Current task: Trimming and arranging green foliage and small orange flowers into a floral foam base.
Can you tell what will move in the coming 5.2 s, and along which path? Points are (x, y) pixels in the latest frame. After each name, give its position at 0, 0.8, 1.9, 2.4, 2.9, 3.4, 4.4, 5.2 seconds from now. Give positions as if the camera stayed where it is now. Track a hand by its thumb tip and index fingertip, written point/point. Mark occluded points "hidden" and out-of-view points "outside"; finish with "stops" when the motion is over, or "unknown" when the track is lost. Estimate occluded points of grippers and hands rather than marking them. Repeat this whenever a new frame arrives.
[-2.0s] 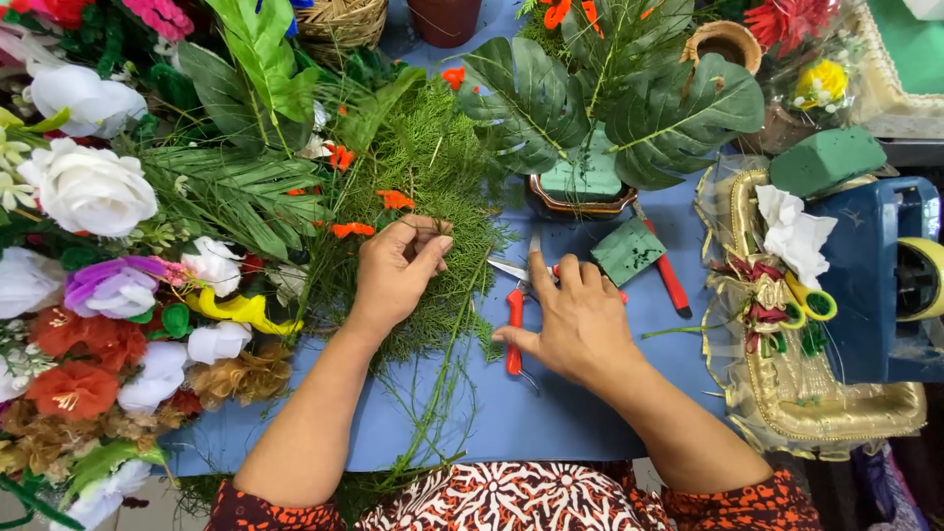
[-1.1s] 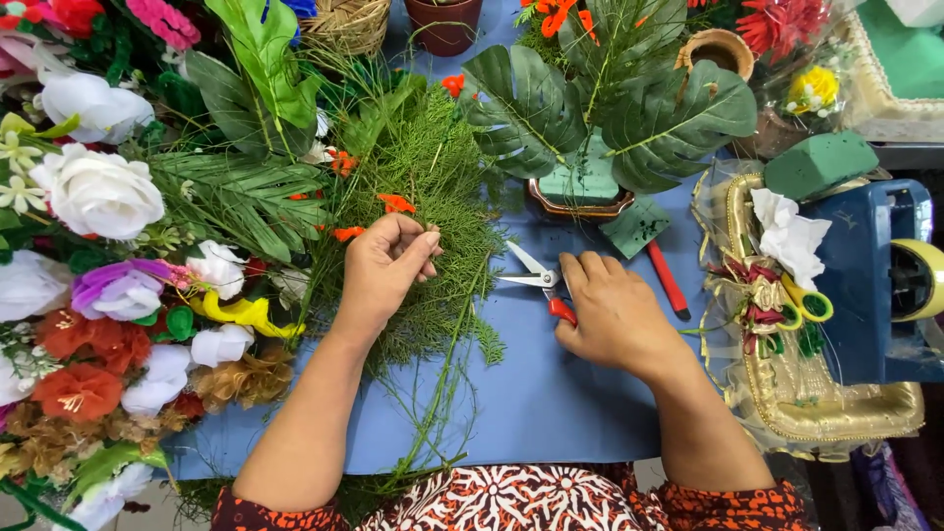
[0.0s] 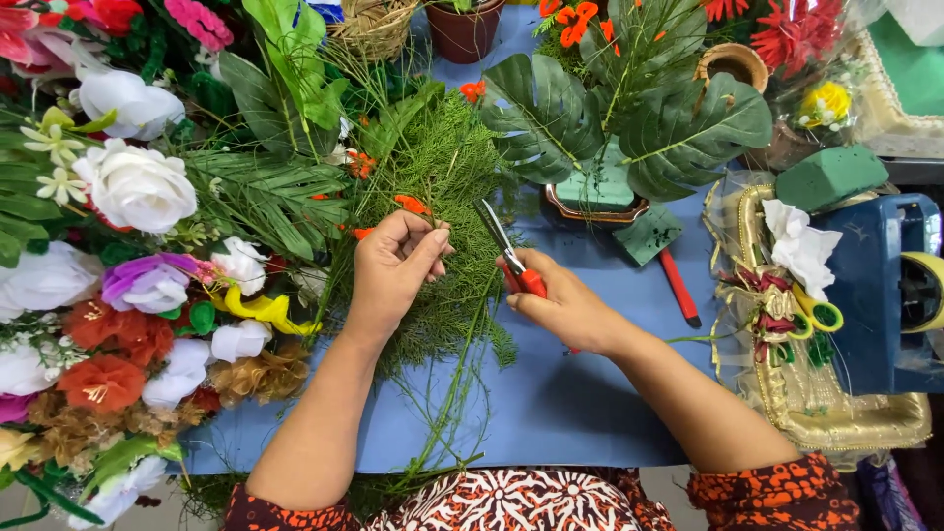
red-handled pruning snips: (515, 265) (507, 233) (506, 235) (512, 232) (489, 220) stops
wispy green foliage sprig: (378, 155) (391, 163) (392, 167) (357, 147) (374, 151) (383, 154) (383, 155) (397, 167)
left hand: (444, 232)/(442, 237) (450, 240)/(448, 244) (448, 239)/(446, 244) (413, 218)/(414, 222) (424, 226)/(422, 229) (436, 237)/(434, 241) (431, 241)/(429, 243) (439, 257)/(437, 257)
right hand: (510, 299)/(499, 262) (496, 260)/(489, 236) (493, 254)/(491, 244) (498, 263)/(490, 236) (477, 251)/(470, 227) (478, 242)/(471, 224) (477, 237)/(472, 218) (476, 230)/(473, 224)

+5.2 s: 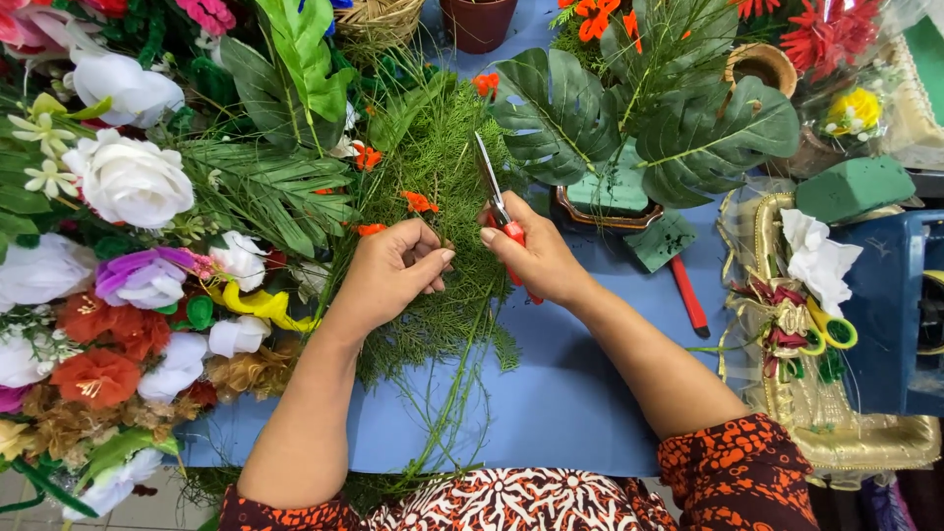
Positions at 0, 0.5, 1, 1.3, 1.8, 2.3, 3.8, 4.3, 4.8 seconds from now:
red-handled pruning snips: (503, 215) (504, 212) (502, 211) (503, 211) (504, 209) (508, 202) (523, 192) (528, 192) (494, 222)
wispy green foliage sprig: (404, 162) (401, 160) (405, 163) (412, 166) (415, 167) (431, 172) (433, 185) (387, 144) (387, 145)
left hand: (444, 257)/(443, 256) (436, 255)/(435, 254) (434, 261)/(434, 263) (437, 265)/(437, 265) (435, 266)/(435, 267) (442, 274)/(444, 273) (424, 284)/(432, 285) (410, 250)/(412, 248) (416, 233)/(420, 229)
right hand: (484, 231)/(481, 223) (486, 236)/(479, 220) (485, 236)/(481, 210) (488, 227)/(482, 217) (486, 230)/(479, 212) (488, 219)/(482, 206) (505, 203)/(498, 203) (509, 208)/(495, 189) (477, 244)/(467, 221)

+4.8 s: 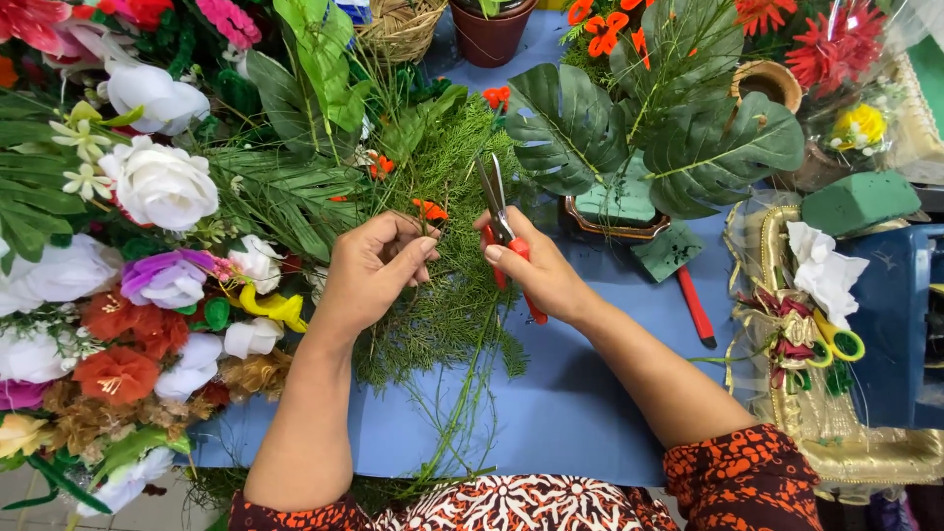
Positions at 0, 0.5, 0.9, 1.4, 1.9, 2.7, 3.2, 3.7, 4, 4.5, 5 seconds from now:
red-handled pruning snips: (503, 230) (505, 229) (511, 224) (507, 223) (515, 218) (511, 230) (514, 224) (528, 212) (519, 217) (497, 247) (519, 231)
wispy green foliage sprig: (401, 155) (406, 155) (405, 151) (410, 155) (409, 153) (415, 154) (408, 149) (410, 139) (409, 131) (423, 129) (473, 152)
left hand: (428, 239)/(431, 236) (432, 243)/(434, 247) (433, 242)/(433, 248) (437, 252)/(437, 255) (436, 246)/(436, 253) (435, 249)/(438, 255) (429, 248)/(428, 251) (432, 238)/(429, 246) (432, 233)/(427, 234) (414, 216)/(401, 223) (415, 214)/(413, 219)
right hand: (486, 251)/(476, 230) (491, 244)/(482, 237) (494, 241)/(484, 232) (493, 245)/(482, 236) (498, 236)/(486, 225) (492, 255)/(482, 241) (500, 253)/(484, 235) (511, 233)/(497, 216) (502, 237)/(490, 220) (481, 269)/(474, 252) (499, 258)/(483, 231)

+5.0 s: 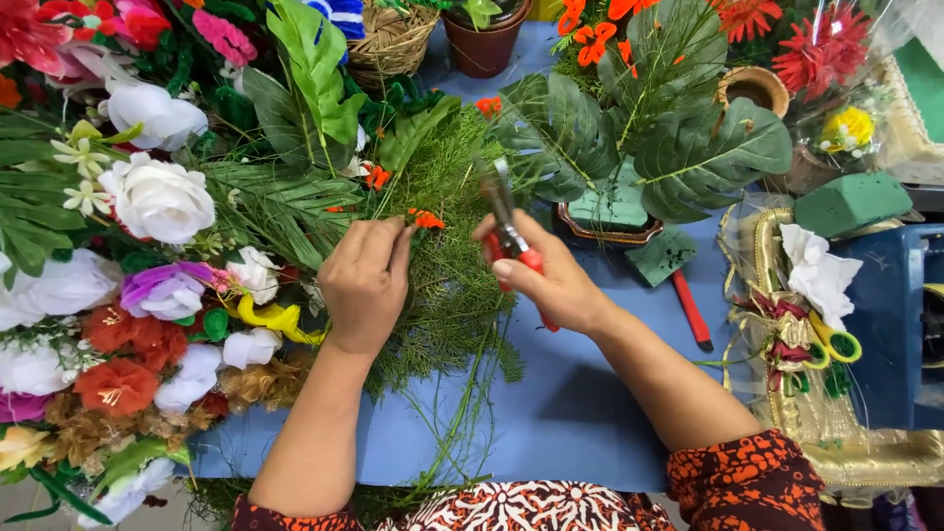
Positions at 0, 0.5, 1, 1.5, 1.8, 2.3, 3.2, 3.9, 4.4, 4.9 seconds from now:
red-handled pruning snips: (510, 239) (534, 251) (483, 322) (490, 252) (501, 229) (515, 217) (484, 251) (491, 242) (493, 238) (501, 232)
wispy green foliage sprig: (465, 162) (374, 129) (343, 146) (436, 143) (424, 138) (358, 141) (391, 148) (411, 151) stops
left hand: (408, 224)/(407, 228) (356, 210)/(352, 218) (366, 212)/(356, 221) (426, 237)/(415, 244) (412, 234)/(408, 237) (378, 220)/(371, 223) (421, 236)/(410, 234) (430, 242)/(420, 242) stops
right hand: (491, 266)/(475, 239) (518, 288)/(495, 250) (480, 352)/(476, 327) (478, 277)/(463, 260) (493, 247)/(476, 241) (504, 234)/(482, 223) (467, 273)/(463, 254) (474, 265)/(469, 248) (477, 255)/(473, 248) (485, 249)/(480, 246)

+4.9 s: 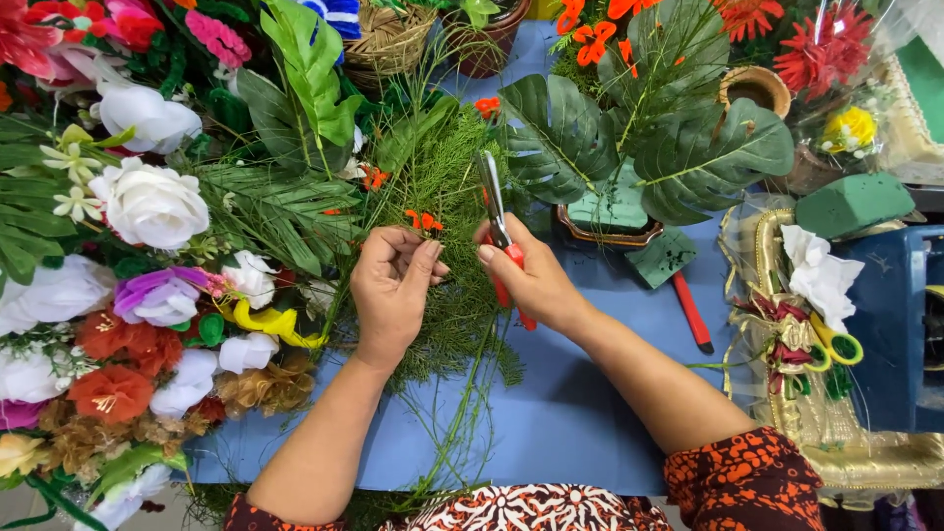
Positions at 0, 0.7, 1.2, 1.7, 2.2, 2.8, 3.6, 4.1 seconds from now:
red-handled pruning snips: (500, 235) (488, 251) (472, 283) (488, 251) (497, 330) (482, 268) (499, 247) (479, 268)
wispy green foliage sprig: (413, 155) (343, 157) (330, 163) (374, 150) (338, 158) (379, 144) (322, 153) (362, 155)
left hand: (431, 244)/(420, 245) (387, 226)/(379, 228) (382, 223)/(373, 227) (401, 230)/(388, 225) (387, 222)/(372, 218) (409, 235)/(399, 232) (376, 225)/(365, 225) (408, 234)/(397, 232)
right hand: (484, 252)/(479, 248) (473, 274)/(462, 259) (456, 306)/(462, 304) (481, 279)/(461, 267) (504, 368)/(481, 359) (477, 286)/(462, 295) (479, 270)/(480, 260) (463, 290)/(461, 280)

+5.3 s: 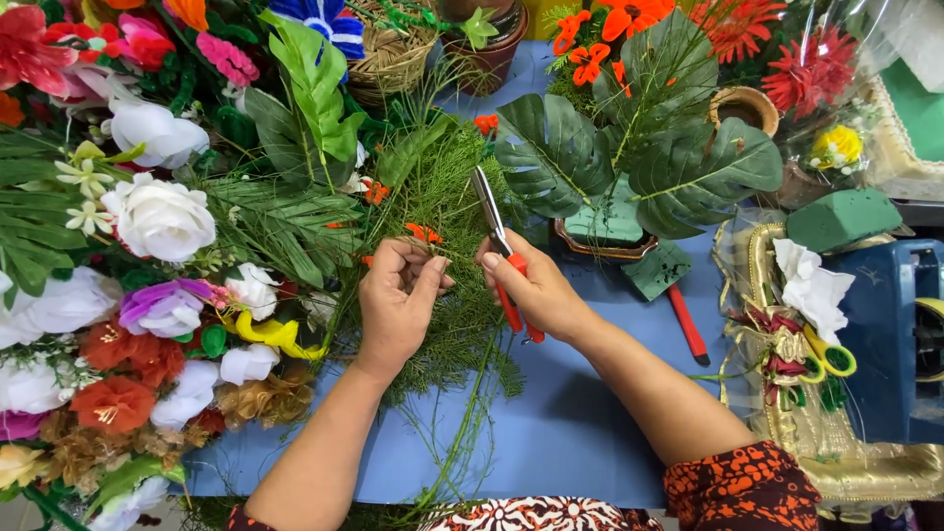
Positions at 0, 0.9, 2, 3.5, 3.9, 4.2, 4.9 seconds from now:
red-handled pruning snips: (501, 245) (503, 236) (491, 227) (488, 208) (489, 210) (488, 209) (489, 203)
wispy green foliage sprig: (413, 174) (432, 179) (423, 171) (430, 169) (434, 171) (418, 166) (433, 172)
right hand: (483, 257)/(475, 265) (491, 248)/(478, 245) (475, 249)/(463, 237) (474, 218)/(471, 222) (471, 219)/(469, 234) (474, 223)/(463, 223) (479, 214)/(466, 219)

